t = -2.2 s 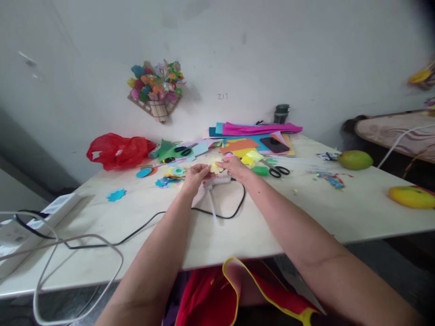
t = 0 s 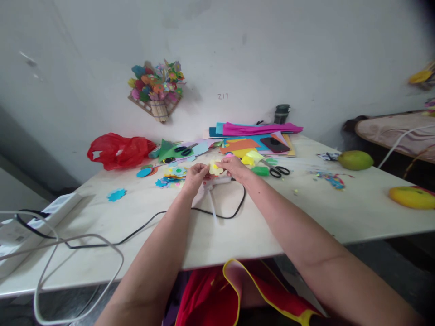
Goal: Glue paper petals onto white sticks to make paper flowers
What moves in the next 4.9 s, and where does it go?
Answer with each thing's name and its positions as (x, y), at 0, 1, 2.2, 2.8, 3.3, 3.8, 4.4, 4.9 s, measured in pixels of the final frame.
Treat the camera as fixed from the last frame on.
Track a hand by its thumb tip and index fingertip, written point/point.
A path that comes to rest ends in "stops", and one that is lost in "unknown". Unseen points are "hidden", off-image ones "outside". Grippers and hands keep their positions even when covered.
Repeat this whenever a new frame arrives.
right hand: (214, 162)/(220, 168) (213, 163)/(217, 169) (210, 166)/(217, 171) (210, 166)/(218, 170) (209, 170)/(219, 171) (212, 163)/(218, 170) (211, 166)/(218, 169) (211, 168)/(219, 171)

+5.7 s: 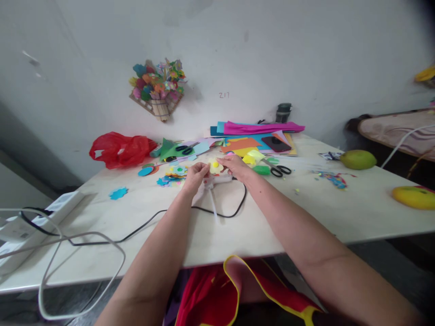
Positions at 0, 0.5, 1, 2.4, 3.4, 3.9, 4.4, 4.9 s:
pale yellow paper flower with bright yellow center: (215, 167) (217, 167) (188, 158) hidden (174, 171) stops
left hand: (211, 164)/(209, 171) (212, 165)/(209, 170) (180, 158)/(179, 162) (182, 156)/(185, 161) (213, 168)/(213, 172) stops
right hand: (215, 160)/(220, 166) (216, 160)/(223, 167) (224, 155)/(225, 161) (240, 166)/(239, 167) (241, 168)/(240, 170) (241, 169)/(240, 172) (239, 168)/(239, 169) (239, 167)/(238, 167)

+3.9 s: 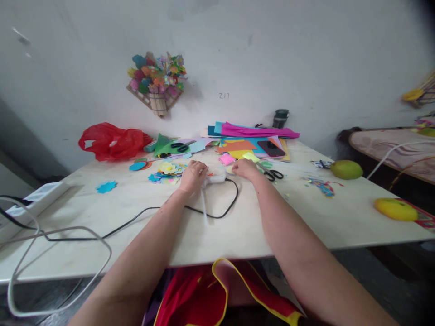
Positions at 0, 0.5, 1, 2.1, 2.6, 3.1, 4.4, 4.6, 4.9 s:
plain pale yellow paper flower cutout: (230, 169) (230, 169) (230, 169) (230, 169) (230, 169) (231, 169) (209, 167) stops
right hand: (234, 171)/(234, 173) (232, 170)/(233, 170) (233, 169)/(232, 169) (235, 170)/(233, 171) (236, 170)/(233, 171) (238, 169)/(235, 171) (214, 158)/(212, 162) (219, 154)/(217, 155) (213, 160)/(215, 164)

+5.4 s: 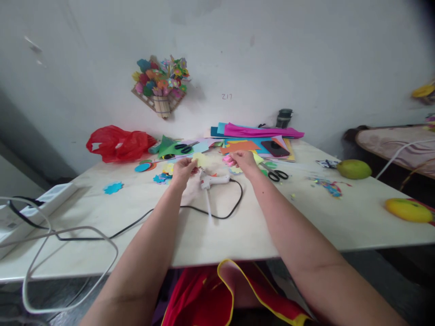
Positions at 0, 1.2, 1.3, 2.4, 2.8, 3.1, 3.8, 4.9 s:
plain pale yellow paper flower cutout: (200, 162) (204, 182) stops
bright yellow sticker sheet: hidden (247, 160) (247, 160) (232, 155) (208, 164) (204, 165) (204, 165) (206, 162)
left hand: (200, 160)/(197, 163) (203, 169)/(196, 172) (203, 169)/(197, 172) (207, 166)/(205, 169) (208, 163)/(207, 164) (203, 160)/(203, 165) (203, 160)/(202, 165) (207, 161)/(207, 155)
right hand: (230, 154)/(229, 159) (250, 166)/(252, 163) (251, 165)/(252, 163) (235, 160)/(235, 156) (211, 169)/(210, 162) (219, 160)/(215, 162) (217, 164)/(214, 163) (215, 165)/(212, 167)

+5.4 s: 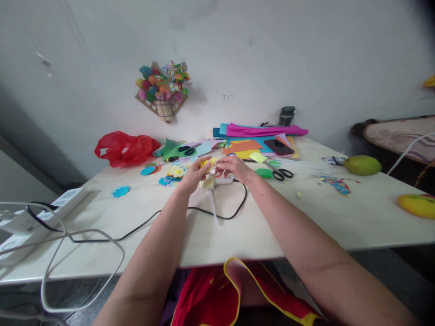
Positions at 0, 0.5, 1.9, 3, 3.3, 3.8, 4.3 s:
left hand: (211, 163)/(212, 159) (212, 164)/(212, 160) (212, 166)/(207, 162) (213, 167)/(208, 164) (210, 164)/(205, 162) stops
right hand: (218, 166)/(215, 169) (218, 169)/(217, 170) (216, 164)/(216, 162) (220, 165)/(219, 167) (235, 158)/(232, 159) (228, 154)/(228, 160) (226, 158)/(224, 160)

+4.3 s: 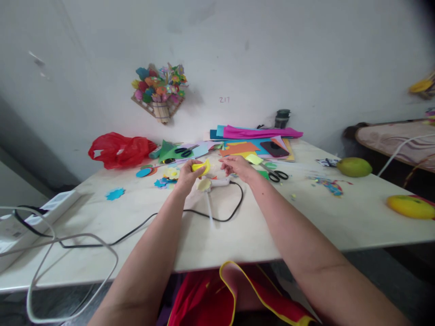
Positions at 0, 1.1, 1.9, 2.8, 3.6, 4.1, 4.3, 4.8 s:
bright yellow sticker sheet: (200, 168) (203, 169) (204, 169) (204, 168) (204, 168) (208, 169) (221, 158) (239, 161)
left hand: (205, 168)/(201, 165) (207, 169)/(203, 166) (208, 170)/(205, 167) (207, 169)/(204, 164) (208, 170)/(204, 157) (211, 171)/(206, 156) (209, 169)/(203, 155) (203, 165)/(198, 158)
right hand: (222, 160)/(220, 162) (218, 167)/(217, 165) (217, 170)/(215, 171) (219, 163)/(221, 165) (224, 164)/(220, 161) (219, 162)/(221, 165) (232, 154)/(233, 159) (240, 156)/(241, 162)

